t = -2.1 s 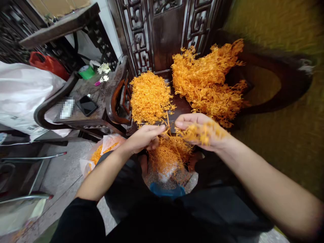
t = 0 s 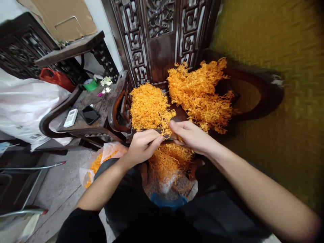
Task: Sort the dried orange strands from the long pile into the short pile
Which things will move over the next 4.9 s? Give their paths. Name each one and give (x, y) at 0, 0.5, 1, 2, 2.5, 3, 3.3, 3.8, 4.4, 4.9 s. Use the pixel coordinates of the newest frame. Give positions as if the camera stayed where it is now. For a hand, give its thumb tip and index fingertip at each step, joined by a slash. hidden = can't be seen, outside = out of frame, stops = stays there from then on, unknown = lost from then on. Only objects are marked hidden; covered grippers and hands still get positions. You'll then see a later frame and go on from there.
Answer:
branched orange sprig: (166, 133) (160, 132) (162, 134) (163, 135) (164, 140) (160, 145) (159, 143) (156, 141) (165, 149) (159, 163)
left hand: (162, 140)/(161, 146) (162, 138)/(155, 148) (160, 134)/(163, 139) (162, 142)/(159, 149) (164, 145)/(160, 152) (164, 146)/(159, 152) (160, 145)/(157, 151) (158, 141)/(155, 147) (163, 145)/(159, 152) (158, 157)/(157, 161)
right hand: (166, 124)/(177, 138) (179, 112)/(187, 121) (177, 121)/(171, 114) (172, 126)/(172, 124) (167, 138)/(163, 132) (166, 137)/(163, 138) (180, 120)/(177, 120) (181, 117)/(178, 118) (171, 138)/(172, 140) (159, 109)/(165, 109)

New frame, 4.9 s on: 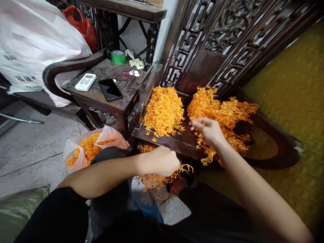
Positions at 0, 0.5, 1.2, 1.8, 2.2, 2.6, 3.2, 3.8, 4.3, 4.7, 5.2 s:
branched orange sprig: hidden hidden hidden (244, 142) (321, 132) (262, 130) (197, 130) (182, 144) (181, 152) stops
left hand: (176, 166)/(171, 169) (176, 168)/(173, 171) (175, 166)/(176, 169) (229, 149)/(225, 132) (225, 148)/(225, 136) (214, 133)/(220, 134) (190, 117)/(182, 118) (190, 134)/(181, 136) (189, 135)/(180, 140) (187, 134)/(177, 138) (189, 136)/(180, 137)
right hand: (191, 120)/(194, 122) (183, 84)/(177, 89) unknown

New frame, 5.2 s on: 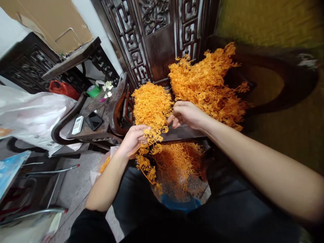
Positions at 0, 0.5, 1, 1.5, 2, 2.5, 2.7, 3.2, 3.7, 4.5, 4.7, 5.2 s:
branched orange sprig: (150, 148) (150, 148) (145, 148) (146, 147) (142, 146) (135, 145) (145, 141) (146, 141) (149, 141) (149, 142) (148, 141) (153, 133)
left hand: (152, 130)/(147, 134) (154, 130)/(149, 132) (148, 136)/(142, 137) (149, 135)/(141, 136) (141, 130)/(136, 131) (133, 127)/(132, 131) (142, 129)/(141, 135) (142, 127)/(143, 132) (139, 125)/(140, 130) (143, 121)/(144, 127) (144, 116)/(145, 123) (134, 109)/(136, 116)
right hand: (172, 115)/(173, 110) (154, 115)/(156, 123) (172, 102)/(170, 104) (167, 92)/(175, 99) (153, 120)/(163, 124) (175, 98)/(178, 102) (161, 105)/(157, 107) (166, 94)/(166, 99) (153, 116)/(160, 120) (149, 126)/(161, 135) (151, 125)/(162, 134) (179, 106)/(174, 105)

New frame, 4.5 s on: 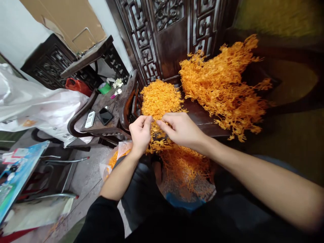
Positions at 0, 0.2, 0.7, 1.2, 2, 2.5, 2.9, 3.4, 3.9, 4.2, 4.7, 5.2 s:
branched orange sprig: (157, 137) (156, 136) (161, 128) (164, 131) (164, 127) (158, 134) (148, 123) (151, 122) (147, 112) (150, 111) (154, 112) (155, 116)
left hand: (152, 117)/(153, 123) (154, 111)/(154, 119) (144, 105)/(145, 111) (140, 109)/(141, 119) (156, 124)/(154, 122) (145, 115)/(144, 111) (132, 110)/(131, 111) (135, 108)/(133, 109) (131, 95)/(129, 89) (132, 95)/(132, 91) (134, 97)/(136, 95) (135, 97)/(137, 96)
right hand: (158, 122)/(170, 131) (160, 121)/(171, 130) (190, 103)/(184, 102) (173, 108)/(189, 119) (204, 84)/(206, 93) (204, 76)/(198, 86) (171, 105)/(169, 112) (160, 128)/(168, 126) (162, 152)/(178, 159) (172, 115)/(169, 116) unknown

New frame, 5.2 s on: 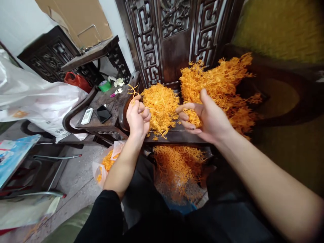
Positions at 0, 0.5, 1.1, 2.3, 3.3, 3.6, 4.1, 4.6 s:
branched orange sprig: (154, 118) (148, 116) (157, 117) (149, 116) (140, 120) (128, 111) (141, 120) (161, 128)
left hand: (137, 97)/(140, 96) (133, 100)/(135, 100) (143, 99)/(146, 99) (130, 97)/(133, 96) (114, 98)/(116, 96) (107, 101)/(109, 98) (139, 104)/(140, 107) (163, 122)/(165, 125)
right hand: (197, 90)/(176, 116) (198, 111)/(198, 127) (157, 130)/(158, 124) (166, 128)/(169, 132) (155, 134)/(170, 142) (162, 135)/(166, 144) (167, 121)/(168, 126) (165, 120)/(169, 127)

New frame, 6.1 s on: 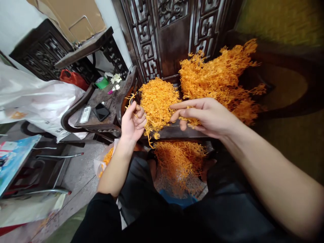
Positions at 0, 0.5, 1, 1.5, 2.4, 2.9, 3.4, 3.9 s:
branched orange sprig: (147, 125) (147, 128) (150, 125) (151, 123) (148, 122) (144, 126) (154, 131) (121, 139)
left hand: (135, 101)/(138, 110) (130, 102)/(133, 112) (158, 122)/(154, 119) (162, 121)/(153, 126) (157, 108)/(144, 120) (149, 111)/(140, 111) (157, 124)/(152, 121) (147, 133)/(134, 135)
right hand: (175, 114)/(171, 113) (151, 122)/(154, 121) (163, 111)/(173, 119) (161, 114)/(164, 122) (161, 126)/(161, 127) (175, 112)/(173, 115) (159, 123)/(158, 122) (174, 115)/(173, 116)

